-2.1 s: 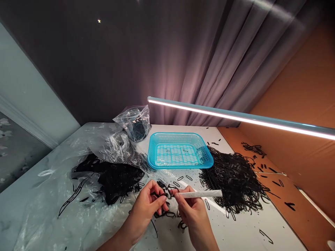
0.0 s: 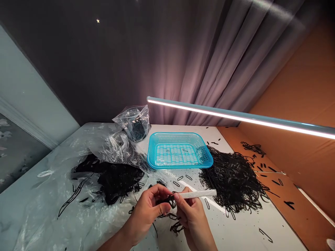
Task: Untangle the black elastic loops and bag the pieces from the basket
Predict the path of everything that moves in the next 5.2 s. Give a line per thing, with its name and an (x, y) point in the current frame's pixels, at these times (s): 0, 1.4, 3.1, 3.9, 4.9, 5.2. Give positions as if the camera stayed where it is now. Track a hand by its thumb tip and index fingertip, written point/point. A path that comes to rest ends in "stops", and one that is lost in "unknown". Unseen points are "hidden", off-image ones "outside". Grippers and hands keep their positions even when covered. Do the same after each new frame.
white flat pointed tool: (195, 195) (198, 199) (254, 203) (242, 213) (211, 213) (154, 236)
thin black elastic strand: (154, 227) (154, 226) (150, 220) hidden hidden hidden
left hand: (173, 202)/(172, 195) (169, 200)/(165, 202) (136, 204)/(142, 211) (177, 165)/(181, 168) (132, 184)/(133, 189) (109, 190)/(101, 199)
right hand: (176, 192)/(183, 204) (175, 195)/(180, 204) (216, 191)/(220, 199) (209, 198)/(208, 196) (183, 199)/(186, 208) (151, 215)/(145, 219)

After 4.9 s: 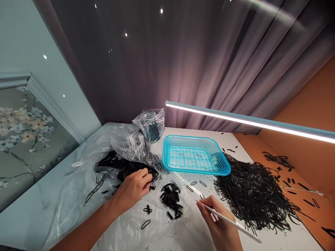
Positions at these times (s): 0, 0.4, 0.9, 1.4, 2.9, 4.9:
white flat pointed tool: (230, 222) (169, 234) (150, 230) (155, 229) (175, 227) (207, 213)
short black elastic piece: hidden (128, 184) (104, 192) (138, 195) (160, 207) hidden
short black elastic piece: (148, 209) (148, 209) (148, 209) (147, 209) (164, 209) hidden
left hand: (148, 181)/(149, 186) (129, 184)/(122, 191) (101, 190)/(100, 185) (138, 198)/(143, 187) (164, 210)/(172, 201) (97, 162)/(98, 162)
right hand: (199, 203)/(202, 213) (166, 214)/(160, 217) (154, 214)/(149, 216) (150, 213)/(152, 220) (160, 205)/(171, 210) (195, 189)/(200, 197)

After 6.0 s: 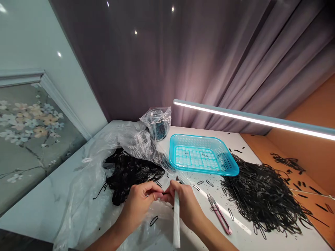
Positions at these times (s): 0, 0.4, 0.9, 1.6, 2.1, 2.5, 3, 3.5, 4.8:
white flat pointed tool: (176, 215) (219, 207) (212, 210) (212, 212) (273, 225) (285, 224) (280, 222) (224, 218) (216, 216)
short black elastic piece: (163, 193) (175, 196) (181, 199) (182, 200) (169, 193) (178, 206) hidden hidden hidden
left hand: (162, 193)/(164, 193) (177, 195)/(173, 199) (182, 200)/(176, 199) (179, 198)/(182, 199) (168, 187)/(169, 187) (178, 202)/(181, 205) (154, 178)/(160, 179) (169, 195)/(170, 182) (156, 184)/(157, 184)
right hand: (164, 193)/(173, 199) (199, 194)/(188, 193) (190, 200)/(191, 207) (188, 199)/(188, 208) (236, 195)/(236, 201) (258, 199)/(264, 206) (254, 193)/(255, 196) (201, 205)/(201, 213) (192, 202)/(192, 213)

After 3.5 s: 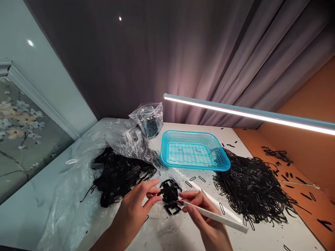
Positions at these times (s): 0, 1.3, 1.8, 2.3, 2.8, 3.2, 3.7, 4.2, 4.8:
white flat pointed tool: (214, 216) (205, 214) (188, 207) (189, 204) (193, 214) (252, 215) (259, 219) (253, 216) (224, 222)
short black elastic piece: hidden (150, 184) (154, 194) (155, 200) (158, 198) (151, 190) (169, 199) hidden hidden
left hand: (159, 195)/(159, 182) (147, 184)/(148, 183) (154, 196)/(155, 189) (157, 205)/(155, 188) (155, 196)/(160, 192) (149, 186)/(153, 184) (167, 199)/(170, 197) (149, 178)/(152, 178) (156, 196)/(154, 181)
right hand: (191, 204)/(191, 212) (182, 201)/(182, 212) (170, 200)/(171, 208) (170, 195)/(171, 204) (170, 201)/(170, 208) (220, 191)/(221, 196) (237, 196)/(239, 199) (228, 193)/(231, 196) (194, 201)/(196, 210)

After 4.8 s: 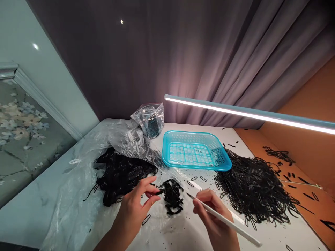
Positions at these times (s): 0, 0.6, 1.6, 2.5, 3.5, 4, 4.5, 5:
white flat pointed tool: (225, 220) (208, 216) (195, 211) (200, 224) (208, 219) (194, 231) (198, 229) (198, 231)
short black elastic piece: (160, 192) (168, 204) (173, 210) hidden hidden hidden hidden hidden
short black elastic piece: hidden hidden hidden (153, 187) (162, 199) (169, 206) (171, 204) (173, 206)
left hand: (157, 195)/(155, 180) (161, 204)/(164, 187) (169, 210)/(170, 215) (150, 181)/(155, 182) (160, 198)/(162, 200) (169, 205)/(167, 204) (167, 203)/(169, 204) (168, 207)/(171, 209)
right hand: (195, 200)/(197, 209) (185, 205)/(185, 215) (183, 205)/(185, 213) (181, 206)/(181, 209) (183, 202)/(182, 209) (171, 207)/(168, 208) (176, 206)/(173, 204) (174, 208)/(173, 207)

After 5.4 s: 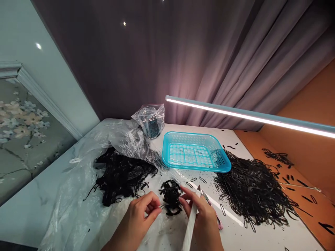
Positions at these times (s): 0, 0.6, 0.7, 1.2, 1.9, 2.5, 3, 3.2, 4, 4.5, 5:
white flat pointed tool: (191, 223) (246, 202) (240, 208) (229, 224) (202, 226) (203, 223) (205, 231) (201, 233) (180, 236) (193, 230) (194, 224)
tangled bundle of black elastic strips: (122, 174) (122, 174) (122, 174) (122, 174) (122, 174) (122, 174) (122, 174) (122, 174) (122, 174) (121, 170) (120, 167)
short black elastic piece: hidden hidden hidden hidden (161, 204) (168, 204) (167, 203) (166, 205) (168, 210) hidden hidden
left hand: (160, 210)/(159, 213) (144, 185)/(148, 190) (144, 187)/(147, 191) (143, 188)/(150, 182) (165, 212)/(165, 201) (171, 208)/(171, 197) (167, 201)/(166, 200) (166, 201)/(164, 202) (169, 211)/(164, 208) (142, 177)/(145, 178) (140, 172)/(139, 174)
right hand: (180, 202)/(179, 190) (233, 190)/(232, 183) (228, 192)/(227, 186) (211, 196)/(199, 190) (175, 210)/(174, 215) (178, 206)/(180, 214) (181, 210)/(179, 217) (181, 216)/(180, 221) (177, 220)/(171, 230) (183, 206)/(181, 211) (184, 209)/(183, 211)

